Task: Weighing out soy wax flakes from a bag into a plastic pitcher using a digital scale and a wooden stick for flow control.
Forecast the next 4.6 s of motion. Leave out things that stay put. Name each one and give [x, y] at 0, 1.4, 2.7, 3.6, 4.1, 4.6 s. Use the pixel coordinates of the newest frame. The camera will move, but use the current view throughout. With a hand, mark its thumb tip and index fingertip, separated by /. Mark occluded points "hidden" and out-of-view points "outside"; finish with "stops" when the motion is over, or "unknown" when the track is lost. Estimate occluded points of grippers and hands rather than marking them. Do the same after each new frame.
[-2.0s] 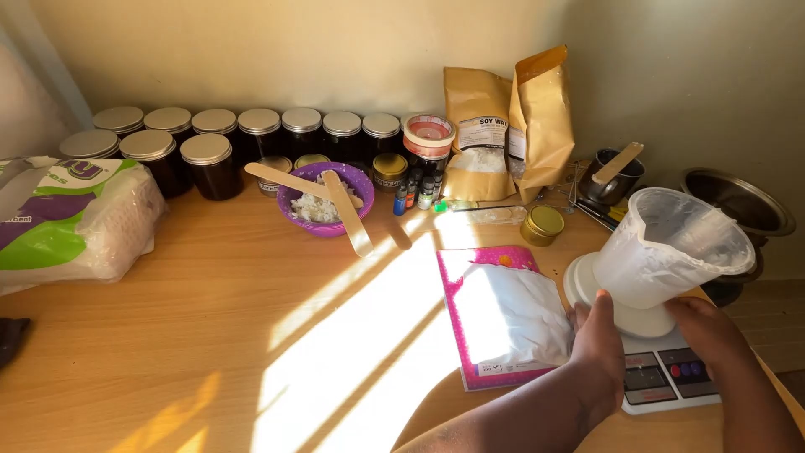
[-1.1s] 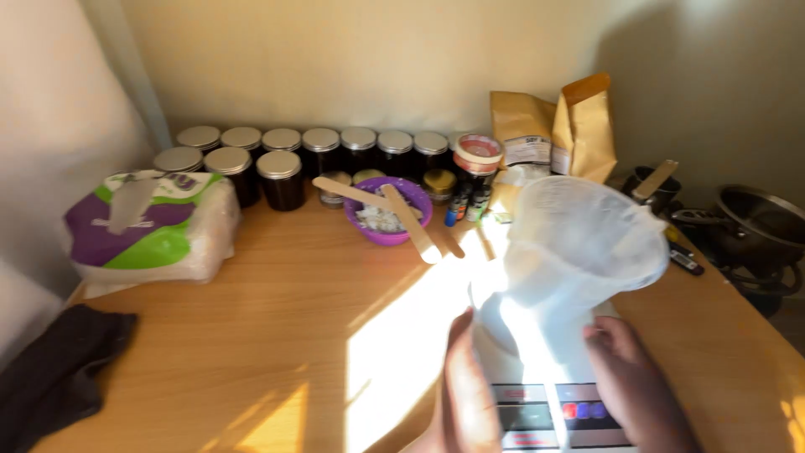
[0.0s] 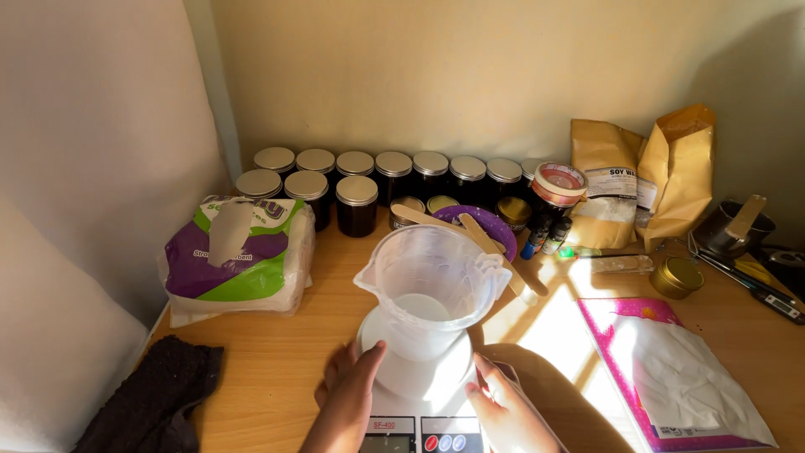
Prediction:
white digital scale: [418, 396] [402, 387] [412, 401] [424, 405] stops
clear plastic pitcher: [430, 292] [409, 280] [425, 289] stops
white paper napkin: [686, 377] [686, 377] [686, 377] [699, 391] [465, 410] [552, 403]
left hand: [368, 346]/[361, 333] [313, 332]/[318, 308] [354, 352]/[366, 322] [389, 355]/[376, 316] [399, 357]/[372, 314] [403, 356]/[375, 310]
right hand: [470, 384]/[474, 355] [492, 352]/[485, 351] [420, 447]/outside [610, 361]/[626, 349] [427, 424]/[422, 408] unknown

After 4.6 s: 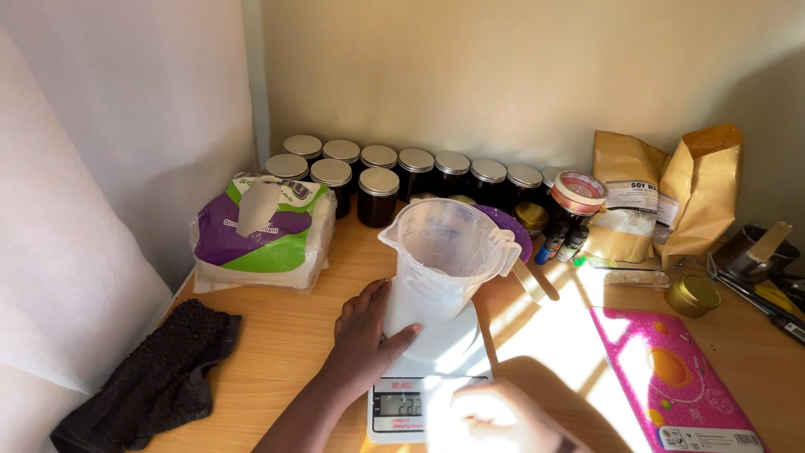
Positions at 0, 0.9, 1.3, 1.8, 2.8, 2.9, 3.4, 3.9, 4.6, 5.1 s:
white digital scale: [431, 371] [433, 370] [427, 371] [405, 364] [396, 358] [400, 355] [402, 355] [405, 340] stops
clear plastic pitcher: [443, 262] [442, 261] [438, 258] [416, 253] [410, 249] [413, 248] [414, 248] [420, 238] stops
white paper napkin: [565, 377] [698, 379] [681, 371] stops
left hand: [414, 326]/[389, 283] [411, 326]/[387, 283] [401, 322]/[382, 282] [366, 313]/[368, 279] [361, 304]/[355, 278] [367, 302]/[357, 276] [369, 302]/[358, 275] [356, 304]/[354, 275] [373, 303]/[373, 285] [371, 300]/[371, 282]

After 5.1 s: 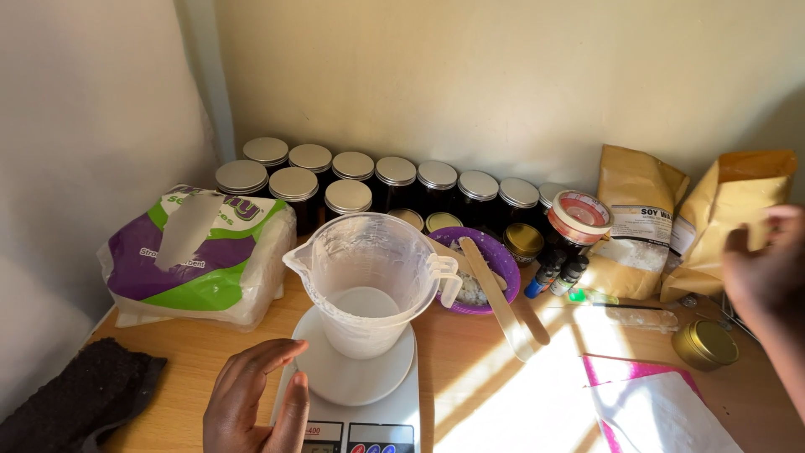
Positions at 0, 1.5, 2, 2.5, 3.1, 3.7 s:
open kraft bag of soy wax: [727, 220] [746, 266] [734, 300] [715, 355] [631, 355] [681, 403]
left hand: [299, 373]/[304, 346] [298, 376]/[303, 350] [338, 422]/[349, 391] [508, 408]/[544, 402] [472, 390]/[515, 382] [479, 376]/[496, 386]
right hand: [745, 227]/[767, 215] [787, 253]/[773, 234] unknown

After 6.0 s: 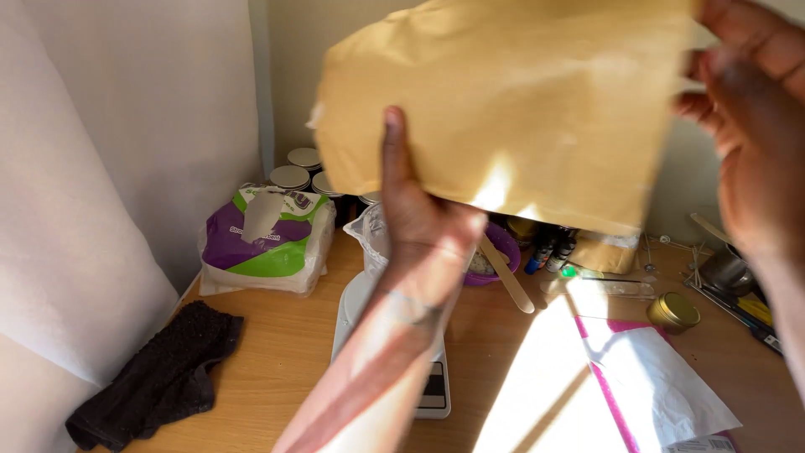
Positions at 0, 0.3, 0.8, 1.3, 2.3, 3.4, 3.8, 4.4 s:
white digital scale: [384, 352] [384, 352] [413, 373] [455, 356] stops
clear plastic pitcher: [372, 239] [372, 239] [441, 289] [479, 292] stops
open kraft bag of soy wax: [503, 107] [359, 118] [330, 152] [351, 165] [356, 171] [414, 189] [411, 189] [426, 189]
wide wooden stick: [506, 274] [506, 274] [506, 274] [506, 274] [494, 245] [633, 206] [612, 239] [539, 197]
left hand: [395, 114]/[418, 97] [274, 123]/[297, 98] [263, 158]/[282, 140] [291, 165]/[302, 148] [295, 151]/[309, 146] [349, 161]/[368, 157] [351, 162]/[368, 156] [368, 172]/[378, 171]
right hand: [708, 77]/[697, 22] [449, 336]/[429, 331] [458, 417]/[439, 380] [638, 320]/[627, 295] [542, 283]/[526, 290] [711, 308]/[693, 271] [710, 332]/[679, 306] [677, 271]/[699, 209]

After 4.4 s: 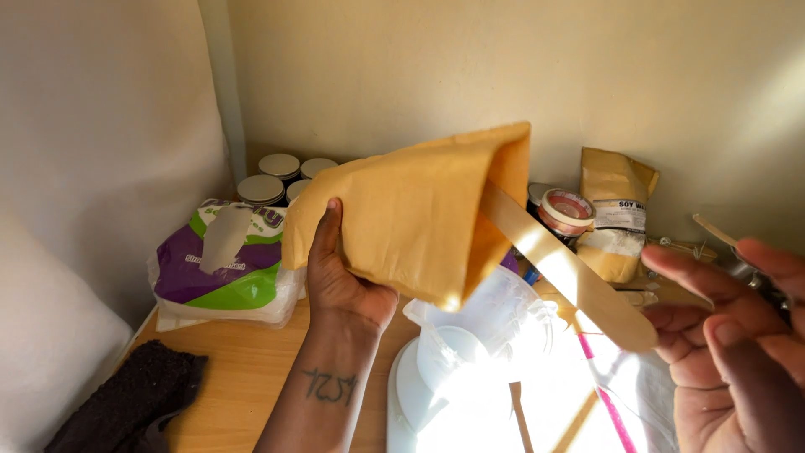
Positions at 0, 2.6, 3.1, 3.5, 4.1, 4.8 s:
white digital scale: [450, 409] [450, 409] [385, 381] [364, 388] stops
clear plastic pitcher: [475, 333] [475, 333] [410, 305] [366, 302] stops
open kraft bag of soy wax: [409, 214] [386, 192] [351, 203] [341, 207] [341, 212] [333, 213]
wide wooden stick: [560, 262] [445, 224] hidden hidden hidden hidden
left hand: [336, 198]/[351, 192] [303, 189]/[322, 189] [264, 180]/[273, 177] [262, 181]/[265, 175] [243, 189]/[261, 173] [227, 187]/[256, 170]

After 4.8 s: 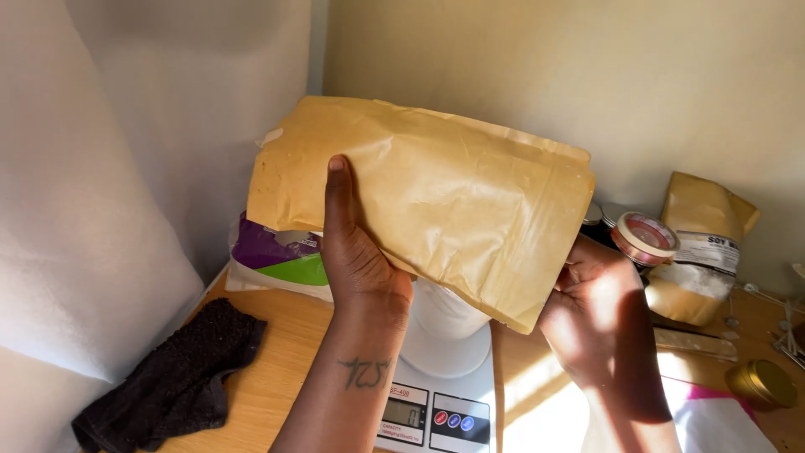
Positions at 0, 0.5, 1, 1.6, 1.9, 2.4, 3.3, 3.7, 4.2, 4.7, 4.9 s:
open kraft bag of soy wax: [428, 201] [407, 195] [340, 172] [364, 164] [380, 159] [429, 160] [407, 164] [389, 152] [329, 131] [347, 124] [365, 127]
wide wooden stick: hidden [553, 249] [543, 225] [554, 215] [544, 225] [563, 270] [539, 270] [529, 270] [529, 228] [563, 221] [570, 224]
left hand: [340, 161]/[356, 148] [309, 162]/[333, 150] [249, 164]/[271, 150] [288, 151]/[305, 139] [315, 157]/[323, 146] [338, 164]/[353, 146] [244, 153]/[284, 123] [287, 142]/[318, 135] [272, 143]/[275, 134] [319, 143]/[277, 134] [334, 145]/[292, 160]
right hand: [513, 281]/[499, 266] [560, 241]/[571, 232] [605, 228]/[619, 230] [593, 229]/[618, 204] [562, 240]/[561, 223] [513, 246]/[531, 211] [508, 246]/[506, 239] [488, 259]/[480, 257] [551, 239]/[552, 216] [597, 229]/[600, 214] [598, 229]/[602, 211]

